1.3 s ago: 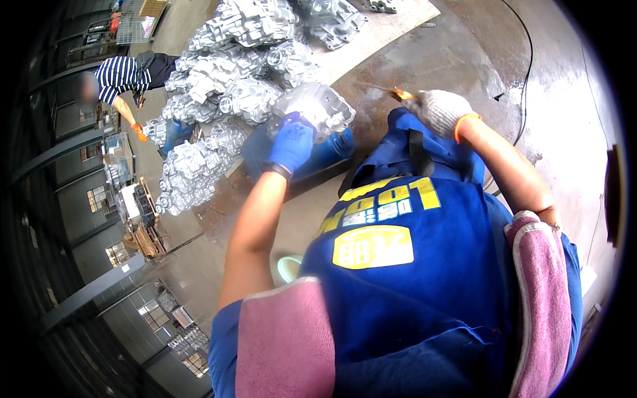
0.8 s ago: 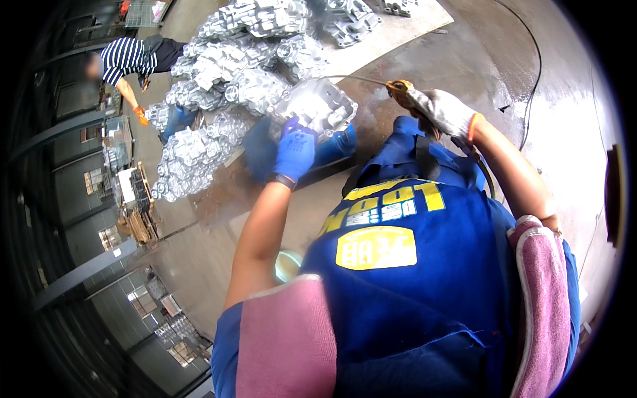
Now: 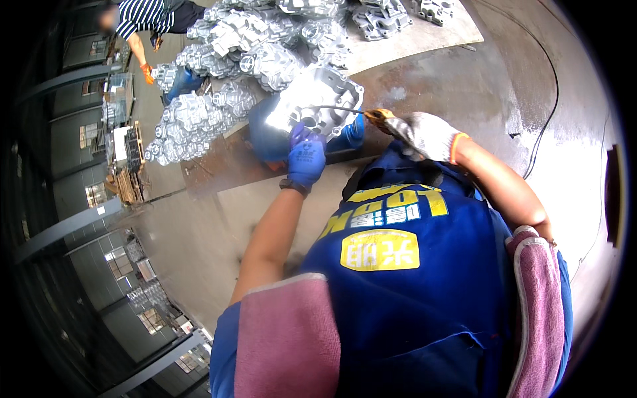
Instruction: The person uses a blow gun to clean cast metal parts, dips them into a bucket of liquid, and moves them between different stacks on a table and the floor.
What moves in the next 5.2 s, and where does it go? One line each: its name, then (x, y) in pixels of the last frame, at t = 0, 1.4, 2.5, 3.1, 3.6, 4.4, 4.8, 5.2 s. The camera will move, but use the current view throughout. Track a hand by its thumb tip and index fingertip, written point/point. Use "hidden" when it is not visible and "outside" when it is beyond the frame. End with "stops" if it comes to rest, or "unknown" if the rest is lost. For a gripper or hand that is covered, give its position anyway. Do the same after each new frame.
silver cast metal housing: (318, 101) (270, 125) (285, 131) (257, 161) (269, 230) (312, 287) (279, 288) (259, 279)
orange blow gun with long nozzle: (383, 119) (301, 93) (415, 76) (377, 76) (337, 110) (251, 232) (237, 237) (234, 226)
left hand: (321, 144)/(323, 142) (301, 131)/(293, 128) (286, 158)/(286, 153) (251, 181)/(236, 169) (269, 250)/(257, 246) (318, 299)/(312, 299) (281, 300)/(277, 299) (255, 289)/(257, 289)
right hand: (388, 124)/(400, 138) (309, 105)/(327, 96) (417, 71)/(420, 95) (376, 75)/(388, 95) (330, 100)/(347, 119) (243, 233)/(258, 232) (231, 238)/(240, 238) (235, 230)/(237, 227)

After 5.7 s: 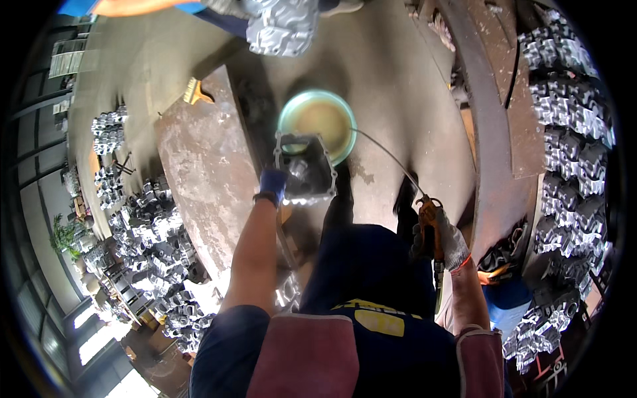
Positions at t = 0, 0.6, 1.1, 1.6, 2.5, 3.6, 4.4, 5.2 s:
silver cast metal housing: (305, 169) (308, 141) (317, 134) (327, 139) (328, 142) (320, 145) (327, 142) (331, 143)
orange blow gun with long nozzle: (428, 214) (388, 185) (382, 171) (377, 170) (358, 163) (364, 172) (380, 197) (412, 202)
left hand: (285, 174)/(286, 176) (301, 135)/(292, 127) (313, 128)/(309, 123) (321, 132)/(316, 128) (320, 130)/(317, 128) (308, 139)/(300, 125) (307, 161)/(306, 155) (304, 161)/(308, 157)
right hand: (443, 214)/(425, 224) (393, 182)/(383, 194) (387, 168)/(378, 183) (380, 168)/(374, 184) (357, 165)/(356, 178) (365, 173)/(364, 185) (384, 197)/(376, 210) (415, 200)/(400, 215)

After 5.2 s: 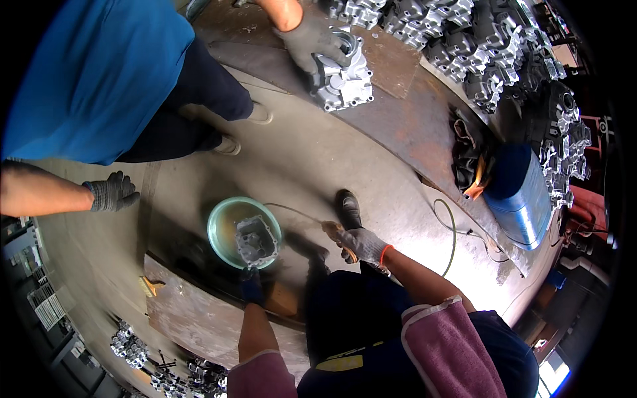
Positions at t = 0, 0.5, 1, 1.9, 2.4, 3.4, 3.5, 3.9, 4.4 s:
silver cast metal housing: (256, 241) (257, 239) (258, 238) (251, 247) (246, 253) (247, 248) (249, 249) (253, 241) (258, 240)
orange blow gun with long nozzle: (336, 233) (348, 227) (351, 227) (312, 270) (295, 298) (312, 254) (316, 246) (302, 241) (308, 238)
left hand: (252, 273)/(253, 266) (267, 263)/(265, 256) (272, 255)/(273, 252) (255, 282)/(257, 275) (244, 287)/(244, 281) (248, 277)/(248, 270) (250, 281)/(251, 272) (253, 262)/(245, 267) (255, 256)/(247, 257)
right hand: (334, 232)/(341, 249) (351, 223)/(352, 246) (352, 225)/(356, 243) (309, 265)/(317, 287) (290, 298)/(295, 307) (310, 257)/(312, 266) (315, 249)/(318, 260) (301, 241)/(311, 254) (307, 237)/(317, 250)

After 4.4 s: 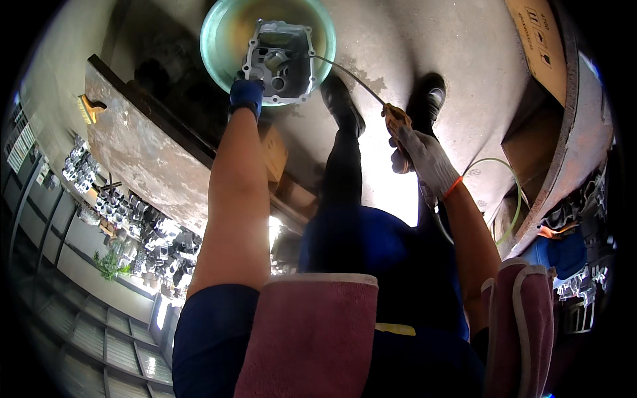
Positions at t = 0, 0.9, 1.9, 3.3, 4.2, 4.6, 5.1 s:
silver cast metal housing: (280, 62) (289, 55) (274, 75) (281, 87) (263, 101) (261, 91) (226, 146)
orange blow gun with long nozzle: (397, 122) (352, 92) (363, 104) (354, 123) (402, 212) (409, 221) (531, 321)
left hand: (263, 83)/(250, 80) (264, 64)/(260, 65) (245, 86)/(238, 87) (263, 79)/(255, 74) (222, 127)/(221, 111) (225, 104)/(221, 103) (205, 158)/(204, 146)
right hand: (403, 124)/(394, 147) (358, 90)/(356, 123) (365, 108)/(371, 131) (358, 129)/(368, 151) (417, 228)/(414, 235) (418, 250)/(408, 254) (516, 346)/(508, 315)

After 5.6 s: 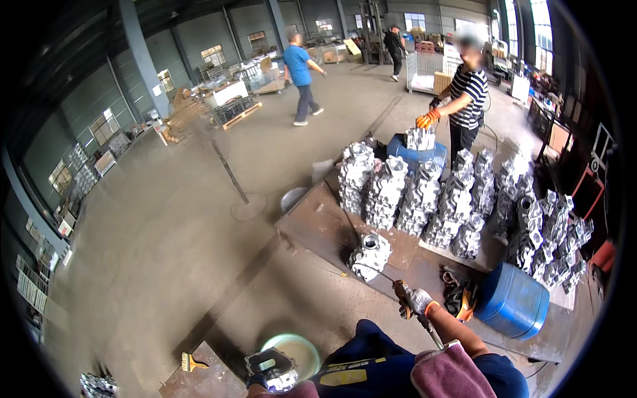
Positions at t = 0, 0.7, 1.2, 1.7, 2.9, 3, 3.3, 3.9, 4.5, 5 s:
silver cast metal housing: (272, 369) (273, 370) (305, 356) (440, 303) (549, 292) (548, 294) (551, 300) (547, 297) (543, 295) (550, 296)
orange blow gun with long nozzle: (402, 292) (392, 346) (434, 365) hidden hidden hidden hidden (572, 324) (571, 333) (573, 332)
left hand: (271, 365)/(270, 364) (280, 358)/(278, 357) (309, 347)/(305, 345) (419, 310)/(418, 310) (549, 288)/(546, 280) (548, 291)/(546, 282) (547, 310)/(548, 291) (552, 292)/(548, 284) (548, 287)/(544, 278) (550, 293)/(547, 289)
right hand: (403, 284)/(400, 301) (390, 344)/(389, 358) (436, 369)/(427, 372) unknown

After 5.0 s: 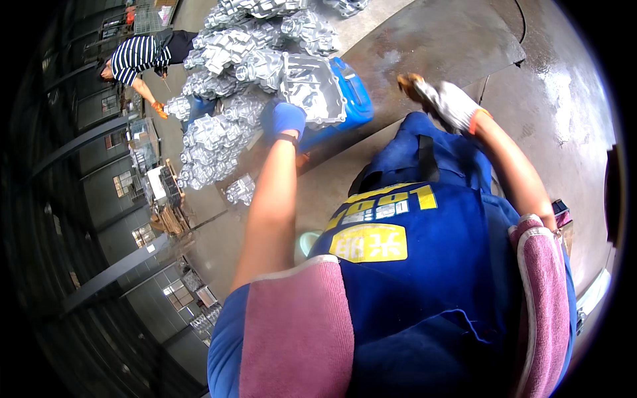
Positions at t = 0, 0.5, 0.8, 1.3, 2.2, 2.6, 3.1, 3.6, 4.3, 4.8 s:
silver cast metal housing: (311, 92) (319, 99) (310, 118) (281, 125) (284, 123) (275, 136) (280, 122) (281, 117) (284, 112) (285, 112)
orange blow gun with long nozzle: (412, 87) (432, 100) (468, 114) (462, 109) (416, 81) (387, 72) (395, 56) (389, 69) (375, 70) (372, 74)
left hand: (296, 103)/(288, 104) (316, 123)/(293, 109) (299, 144)/(284, 128) (269, 154)/(273, 148) (268, 148)/(280, 141) (250, 167)/(257, 156) (303, 119)/(296, 123) (295, 123)/(293, 123) (297, 125)/(294, 118) (295, 124)/(294, 117)
right hand: (416, 88)/(434, 107) (432, 103)/(447, 109) (472, 113)/(470, 139) (469, 108)/(463, 130) (420, 76)/(412, 91) (390, 51)/(393, 80) (398, 58)/(390, 55) (389, 64)/(386, 67) (370, 60)/(377, 81) (367, 66)/(377, 85)

